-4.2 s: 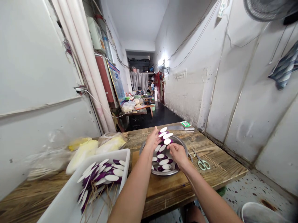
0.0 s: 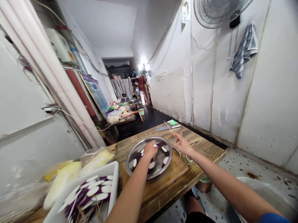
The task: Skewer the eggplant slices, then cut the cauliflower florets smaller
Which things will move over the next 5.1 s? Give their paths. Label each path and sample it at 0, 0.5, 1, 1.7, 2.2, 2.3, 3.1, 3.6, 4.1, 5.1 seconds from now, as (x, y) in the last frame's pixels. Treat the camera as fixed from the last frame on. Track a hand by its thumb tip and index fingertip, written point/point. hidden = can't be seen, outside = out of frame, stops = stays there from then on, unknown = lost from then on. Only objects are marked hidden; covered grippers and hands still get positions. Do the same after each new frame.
bamboo skewer: (175, 134) (163, 136) (159, 140) (163, 147) (163, 147) (163, 147) (165, 148) (166, 149) (172, 154) (161, 159)
left hand: (157, 147)/(157, 142) (152, 156)/(143, 135) (154, 156)/(149, 146) (153, 170)/(154, 164) (150, 168)/(149, 160) (149, 167)/(149, 161) (149, 163)/(149, 161) (150, 149)/(149, 148) (154, 145)/(154, 143) unknown
right hand: (173, 144)/(172, 137) (163, 154)/(167, 130) (161, 147)/(163, 146) (165, 148)/(165, 148) (164, 147)/(163, 149) (164, 147)/(163, 149) (164, 147)/(164, 149) (162, 144)/(163, 146) (172, 155)/(167, 153) (150, 148)/(150, 150)

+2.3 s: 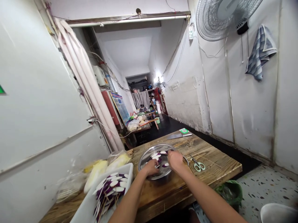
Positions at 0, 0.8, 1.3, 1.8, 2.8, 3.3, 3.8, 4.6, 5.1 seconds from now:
bamboo skewer: (170, 154) (171, 155) (172, 156) (177, 160) (166, 164) (169, 168) stops
left hand: (157, 172)/(158, 166) (158, 168)/(158, 167) (159, 156)/(159, 154) (162, 152)/(163, 150) unknown
right hand: (170, 154)/(170, 156) (170, 154)/(171, 156) (168, 151)/(170, 153) (175, 161)/(172, 159) (157, 153)/(157, 155) (156, 155)/(156, 157) (156, 155)/(157, 157) (158, 157)/(157, 158) unknown

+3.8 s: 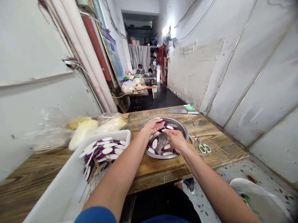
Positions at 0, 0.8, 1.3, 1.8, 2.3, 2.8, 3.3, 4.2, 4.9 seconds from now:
bamboo skewer: (177, 149) (176, 148) (175, 146) (174, 144) (174, 142) (173, 140) (173, 141) stops
oval eggplant slice: (161, 122) (162, 122) (165, 124) (167, 123) (172, 125) (171, 124) (166, 126) (162, 131) (163, 129)

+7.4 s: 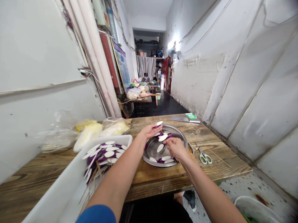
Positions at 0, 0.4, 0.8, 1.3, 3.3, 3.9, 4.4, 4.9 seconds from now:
bamboo skewer: (170, 148) (170, 148) (170, 148) (170, 148) (176, 145) (175, 147) (173, 147) (171, 146)
oval eggplant slice: (163, 138) (163, 138) (163, 137) (163, 137) (175, 130) (174, 131) (168, 133) (165, 135)
oval eggplant slice: (158, 125) (158, 124) (158, 124) (158, 124) (178, 126) (177, 126) (170, 128) (167, 129)
oval eggplant slice: hidden hidden hidden hidden hidden (160, 138) (162, 127) (159, 124)
left hand: (157, 125)/(159, 123) (157, 125)/(159, 123) (157, 125)/(159, 122) (156, 125)/(159, 122) (164, 129)/(165, 130) (166, 132)/(165, 133) (164, 127)/(165, 125) (160, 124)/(159, 122)
right hand: (167, 141)/(164, 143) (167, 141)/(163, 142) (167, 140)/(163, 142) (166, 141)/(164, 142) (176, 133)/(173, 136) (174, 133)/(172, 136) (169, 137)/(168, 139) (167, 138)/(166, 140)

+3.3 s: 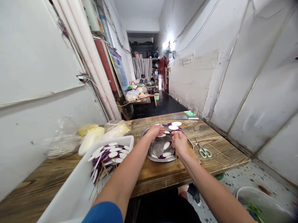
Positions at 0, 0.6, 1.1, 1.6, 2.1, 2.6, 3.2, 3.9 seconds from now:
oval eggplant slice: (174, 128) (173, 128) (167, 131) (165, 133) stops
oval eggplant slice: (176, 124) (176, 124) (169, 126) (166, 127) (165, 128) stops
oval eggplant slice: hidden (161, 136) (161, 126) (158, 124) stops
left hand: (164, 127)/(164, 128) (166, 130)/(165, 132) (163, 125)/(165, 123) (160, 123)/(158, 121) (158, 123)/(158, 122) stops
right hand: (174, 130)/(172, 133) (173, 130)/(172, 133) (168, 134)/(168, 136) (167, 136)/(166, 138) stops

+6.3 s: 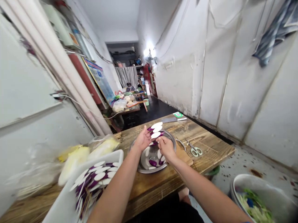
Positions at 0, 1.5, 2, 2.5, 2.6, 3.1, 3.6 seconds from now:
oval eggplant slice: (156, 135) (151, 141) stops
oval eggplant slice: (157, 129) (150, 135) stops
oval eggplant slice: (157, 126) (148, 131) stops
left hand: (147, 127)/(154, 128) (143, 128)/(144, 127) (143, 128)/(144, 126) (145, 129)/(143, 129) stops
right hand: (159, 138)/(155, 143) (153, 143)/(154, 146) stops

